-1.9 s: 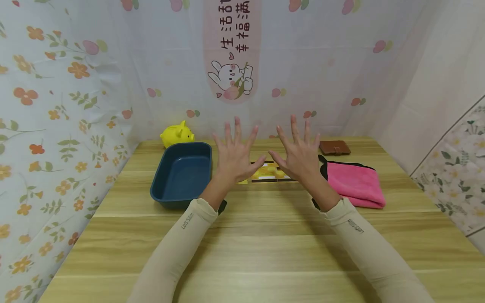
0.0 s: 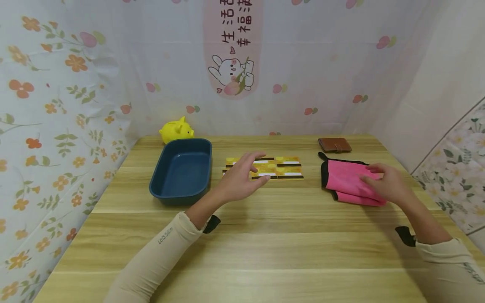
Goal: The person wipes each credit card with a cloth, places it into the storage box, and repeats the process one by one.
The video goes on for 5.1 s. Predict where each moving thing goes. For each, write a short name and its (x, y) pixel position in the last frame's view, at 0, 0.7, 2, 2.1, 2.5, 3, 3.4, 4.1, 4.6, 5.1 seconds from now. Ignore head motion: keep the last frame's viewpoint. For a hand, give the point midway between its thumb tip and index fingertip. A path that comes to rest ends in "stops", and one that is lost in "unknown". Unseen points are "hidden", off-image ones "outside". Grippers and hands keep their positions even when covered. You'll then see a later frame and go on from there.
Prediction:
yellow credit card: hidden hidden (238, 177) (240, 178) (241, 179) (242, 180) (242, 181) (242, 181) (245, 180) (249, 174)
left hand: (271, 166) (267, 172) (246, 176) (246, 178) (239, 176) (235, 176) (239, 183) (240, 181) (244, 179) (249, 174)
right hand: (367, 173) (373, 182) (373, 182) (373, 182) (372, 182) (373, 183) (373, 183) (369, 180) (369, 172) (365, 163)

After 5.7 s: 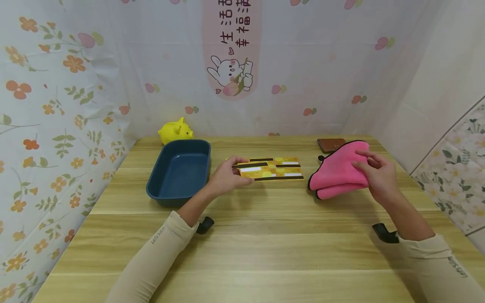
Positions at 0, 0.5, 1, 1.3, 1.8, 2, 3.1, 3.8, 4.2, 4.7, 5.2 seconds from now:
pink cloth with black trim: (341, 172) (335, 172) (328, 175) (321, 177) (314, 182) (312, 186) (307, 187) (298, 195) (294, 194) stops
yellow credit card: (254, 171) (263, 171) (270, 172) (273, 173) (278, 172) (279, 170) (280, 173) (280, 175) (280, 172) (281, 173) (281, 178)
left hand: (253, 171) (261, 173) (269, 174) (272, 173) (277, 171) (279, 170) (278, 167) (281, 170) (283, 170) (285, 172) (287, 176)
right hand: (357, 156) (352, 154) (341, 156) (335, 158) (328, 162) (326, 164) (317, 166) (305, 174) (300, 180) (297, 185) (296, 184)

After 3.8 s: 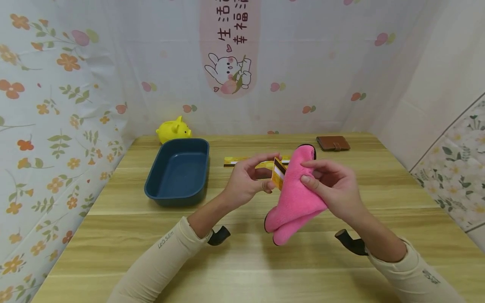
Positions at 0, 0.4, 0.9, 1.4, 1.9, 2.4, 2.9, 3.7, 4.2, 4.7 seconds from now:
pink cloth with black trim: (298, 194) (294, 194) (292, 194) (292, 197) (292, 195) (294, 190) (293, 190) (296, 189) (295, 189) (298, 184)
left hand: (280, 169) (282, 169) (284, 171) (286, 175) (287, 179) (287, 182) (285, 184) (276, 172) (269, 171) (266, 171)
right hand: (305, 174) (299, 179) (297, 184) (295, 183) (296, 177) (297, 175) (297, 175) (300, 173) (301, 172) (305, 165)

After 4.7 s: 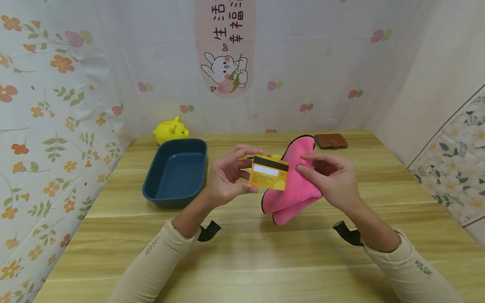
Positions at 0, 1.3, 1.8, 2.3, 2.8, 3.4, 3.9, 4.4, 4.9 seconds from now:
pink cloth with black trim: (296, 183) (297, 184) (296, 185) (290, 189) (287, 191) stops
left hand: (263, 171) (264, 170) (273, 178) (283, 182) (285, 180) (282, 178) (278, 171) (279, 175) (280, 175)
right hand: (303, 164) (305, 167) (302, 168) (295, 174) (293, 175) stops

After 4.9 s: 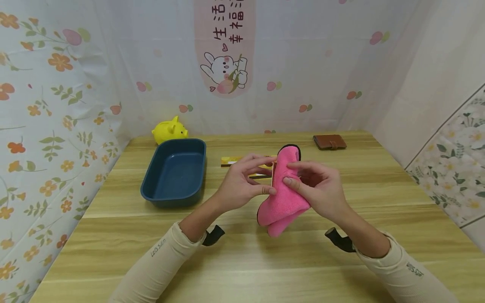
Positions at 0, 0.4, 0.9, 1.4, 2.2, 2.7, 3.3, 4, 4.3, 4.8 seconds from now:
yellow credit card: (273, 174) (272, 175) (272, 176) (275, 178) (270, 177) (270, 178) (270, 178) (267, 173) (269, 183) (269, 185)
left hand: (280, 175) (279, 176) (278, 176) (281, 177) (275, 180) (274, 182) (271, 182) (265, 177) (269, 189) (265, 189)
right hand: (290, 175) (288, 176) (288, 177) (288, 177) (287, 176) (288, 173) (291, 169) (292, 174) (292, 172) (297, 168)

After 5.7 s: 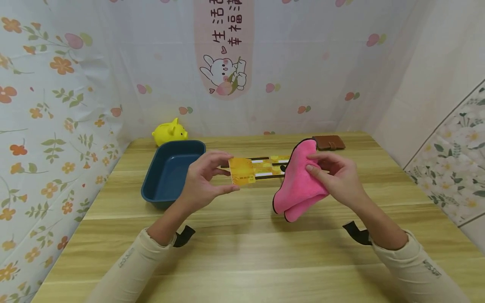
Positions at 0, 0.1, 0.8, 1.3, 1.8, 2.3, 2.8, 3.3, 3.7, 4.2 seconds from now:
pink cloth with black trim: (302, 182) (303, 182) (308, 180) (312, 179) (316, 179) stops
yellow credit card: (242, 172) (239, 169) (216, 162) (206, 160) (198, 158) (190, 159) (185, 159) (183, 163) (186, 174) (173, 188)
left hand: (239, 174) (234, 172) (211, 162) (199, 159) (192, 158) (185, 161) (181, 162) (180, 163) (179, 163) (184, 162)
right hand: (311, 164) (312, 164) (318, 162) (322, 161) (326, 161) (328, 162) stops

